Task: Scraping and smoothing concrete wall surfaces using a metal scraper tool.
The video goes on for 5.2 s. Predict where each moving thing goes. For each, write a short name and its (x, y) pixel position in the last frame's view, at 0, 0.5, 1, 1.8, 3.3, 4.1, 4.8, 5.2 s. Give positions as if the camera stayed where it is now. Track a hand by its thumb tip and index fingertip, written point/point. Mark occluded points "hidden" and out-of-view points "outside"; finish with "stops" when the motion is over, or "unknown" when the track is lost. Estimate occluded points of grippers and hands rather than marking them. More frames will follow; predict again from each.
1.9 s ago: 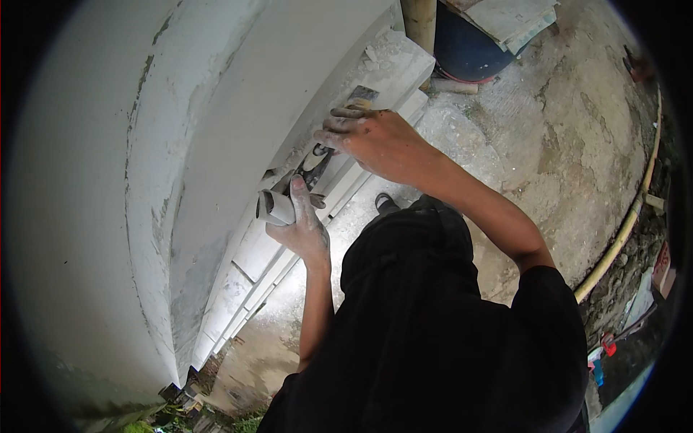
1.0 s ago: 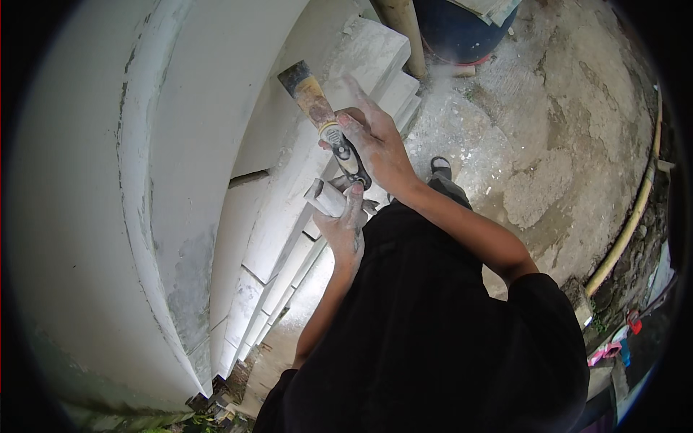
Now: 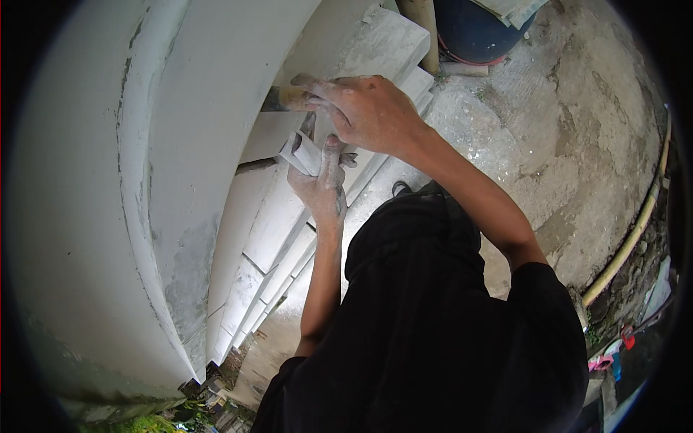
metal scraper with black handle: (303, 101) (324, 161) (286, 203) (302, 169) (352, 85) (376, 59) (385, 55) (389, 77)
folded piece of sandpaper: (302, 154) (304, 226) (255, 248) (262, 228) (312, 153) (350, 119) (363, 115) (371, 145)
left hand: (334, 137)/(312, 123) (333, 216)/(326, 207) (268, 241)/(263, 233) (280, 211)/(276, 213) (331, 131)/(329, 144) (362, 107)/(356, 114) (371, 111)/(357, 105) (384, 135)/(361, 119)
right hand: (336, 110)/(318, 92) (324, 155)/(316, 146) (298, 223)/(269, 211) (313, 178)/(288, 170) (368, 92)/(339, 77) (396, 64)/(362, 53) (405, 64)/(372, 52) (414, 81)/(376, 71)

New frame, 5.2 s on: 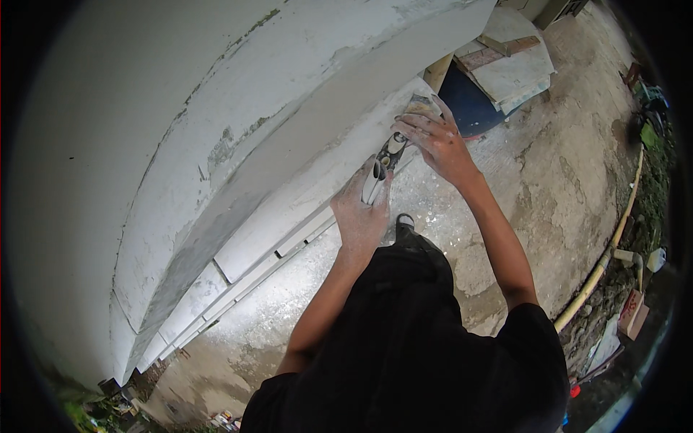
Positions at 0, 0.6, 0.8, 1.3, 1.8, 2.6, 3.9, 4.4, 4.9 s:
metal scraper with black handle: (404, 132) (390, 148) (389, 150) (393, 148) (361, 154) (376, 157) (368, 153) (375, 139) (415, 106)
folded piece of sandpaper: (375, 183) (355, 202) (343, 196) (354, 200) (309, 205) (340, 213) (329, 210) (335, 193) (380, 145)
left hand: (388, 178)/(372, 160) (376, 187)/(357, 174) (362, 187)/(348, 179) (375, 189)/(359, 178) (332, 186)/(323, 184) (351, 201)/(335, 188) (341, 200)/(328, 189) (349, 179)/(336, 166) (392, 142)/(376, 136)
right hand: (419, 140)/(394, 124) (404, 157)/(381, 139) (401, 160)/(382, 141) (403, 155)/(383, 138) (379, 159)/(355, 145) (388, 161)/(363, 147) (383, 162)/(360, 149) (394, 148)/(369, 130) (430, 117)/(412, 96)

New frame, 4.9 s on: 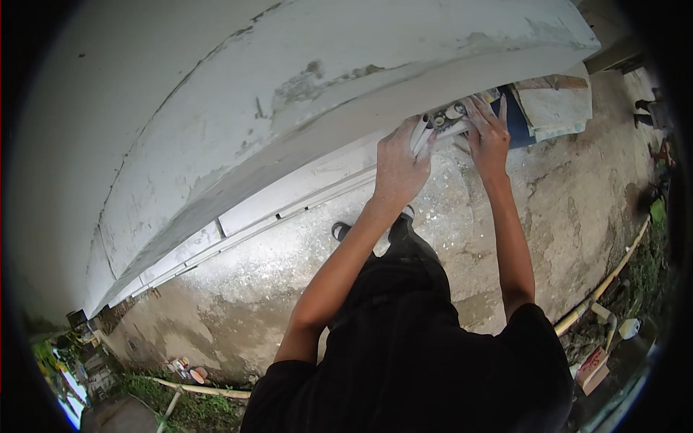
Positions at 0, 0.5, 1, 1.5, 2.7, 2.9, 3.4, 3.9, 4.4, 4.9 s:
metal scraper with black handle: (463, 107) (285, 232) (218, 266) (178, 238) (172, 236) (172, 239) (171, 245) (175, 248) (185, 242) (225, 234)
folded piece of sandpaper: (421, 134) (265, 273) (242, 287) (180, 252) (166, 232) (166, 237) (166, 241) (170, 244) (180, 240) (217, 236)
left hand: (435, 135)/(418, 124) (286, 281)/(276, 261) (248, 280)/(230, 275) (184, 249)/(179, 247) (178, 244)/(162, 228) (177, 247)/(157, 233) (174, 248)/(161, 237) (175, 252)/(163, 237) (190, 253)/(175, 234) (223, 243)/(210, 220)
right hand: (472, 122)/(462, 96) (311, 236)/(286, 230) (230, 281)/(222, 255) (193, 251)/(184, 233) (179, 246)/(170, 231) (179, 247)/(169, 232) (177, 253)/(164, 240) (182, 257)/(169, 240) (193, 254)/(186, 237) (230, 248)/(222, 223)

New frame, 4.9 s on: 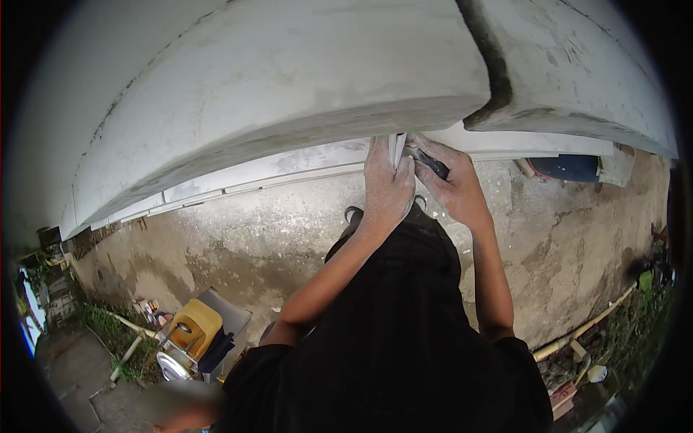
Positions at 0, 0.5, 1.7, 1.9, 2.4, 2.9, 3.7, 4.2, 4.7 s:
metal scraper with black handle: (416, 152) (532, 162) (551, 125) (554, 129) (551, 128) (560, 130) (566, 129) (575, 125) (544, 118)
folded piece of sandpaper: (396, 149) (495, 176) (495, 125) (489, 131) (495, 144) (495, 145) (495, 142) (495, 139) (471, 105)
left hand: (404, 162)/(396, 125) (496, 192)/(504, 162) (504, 152)/(501, 132) (492, 151)/(494, 127) (490, 147)/(511, 132) (492, 146)/(513, 136) (492, 150)/(511, 135) (489, 146)/(513, 134) (487, 120)/(489, 98)
right hand: (419, 170)/(412, 136) (527, 174)/(541, 149) (553, 118)/(560, 116) (554, 119)/(565, 118) (557, 124)/(563, 119) (561, 123)/(564, 118) (571, 121)/(581, 124) (579, 116)/(583, 117) (543, 123)/(529, 114)

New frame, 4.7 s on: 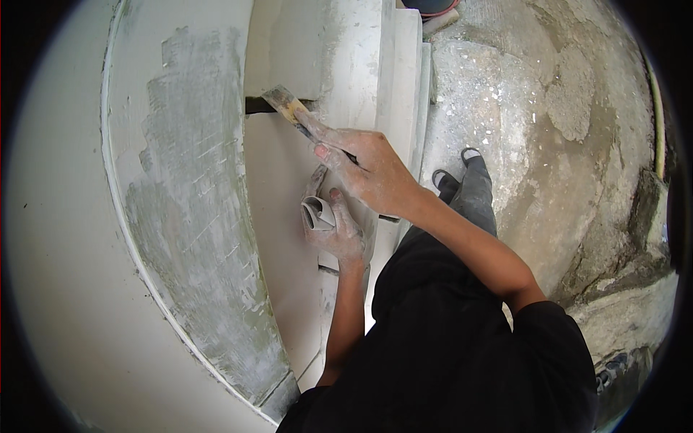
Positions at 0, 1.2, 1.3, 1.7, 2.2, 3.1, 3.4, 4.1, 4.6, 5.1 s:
metal scraper with black handle: (318, 134) (300, 127) (296, 112) (296, 102) (291, 85) (289, 94) (300, 40) (339, 34) (307, 49) (308, 29)
folded piece of sandpaper: (317, 213) (306, 211) (308, 207) (307, 210) (308, 207) (308, 209) (330, 197) (343, 149) (343, 159) (346, 161)
left hand: (337, 190)/(313, 179) (327, 190)/(301, 185) (329, 190)/(302, 185) (325, 191)/(295, 186) (331, 185)/(297, 181) (328, 187)/(312, 181) (344, 186)/(326, 170) (342, 141)/(328, 115) (344, 152)/(326, 124) (342, 152)/(329, 125)
right hand: (320, 153)/(319, 152) (298, 139)/(305, 150) (296, 131)/(297, 138) (295, 114)/(293, 119) (297, 105)/(296, 115) (279, 95)/(293, 115) (274, 17)/(286, 35) (334, 44)/(319, 9) (313, 64)/(298, 25) (309, 48)/(295, 7)

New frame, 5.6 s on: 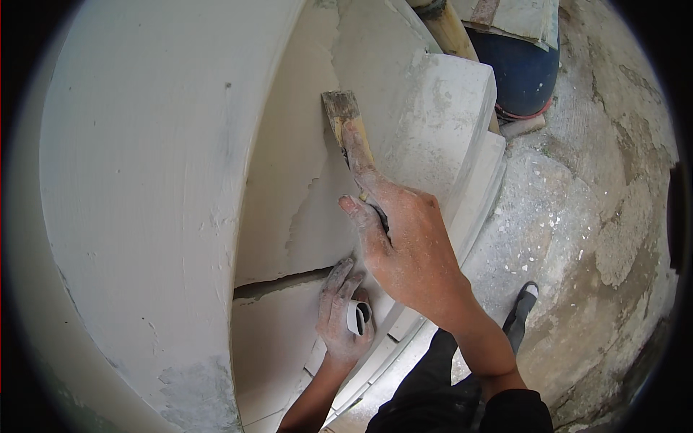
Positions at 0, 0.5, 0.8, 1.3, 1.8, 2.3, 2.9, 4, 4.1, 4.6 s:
metal scraper with black handle: (361, 179) (366, 167) (366, 164) (325, 129) (387, 85) (399, 67) (399, 55) (387, 68) (389, 79) (381, 60)
right hand: (355, 214)/(359, 143) (361, 206)/(361, 140) (357, 178)/(355, 103) (334, 174)/(322, 100) (384, 110)/(394, 48) (391, 79)/(393, 66) (402, 74)/(394, 21) (388, 81)/(397, 44) (385, 101)/(389, 59) (392, 92)/(389, 80)

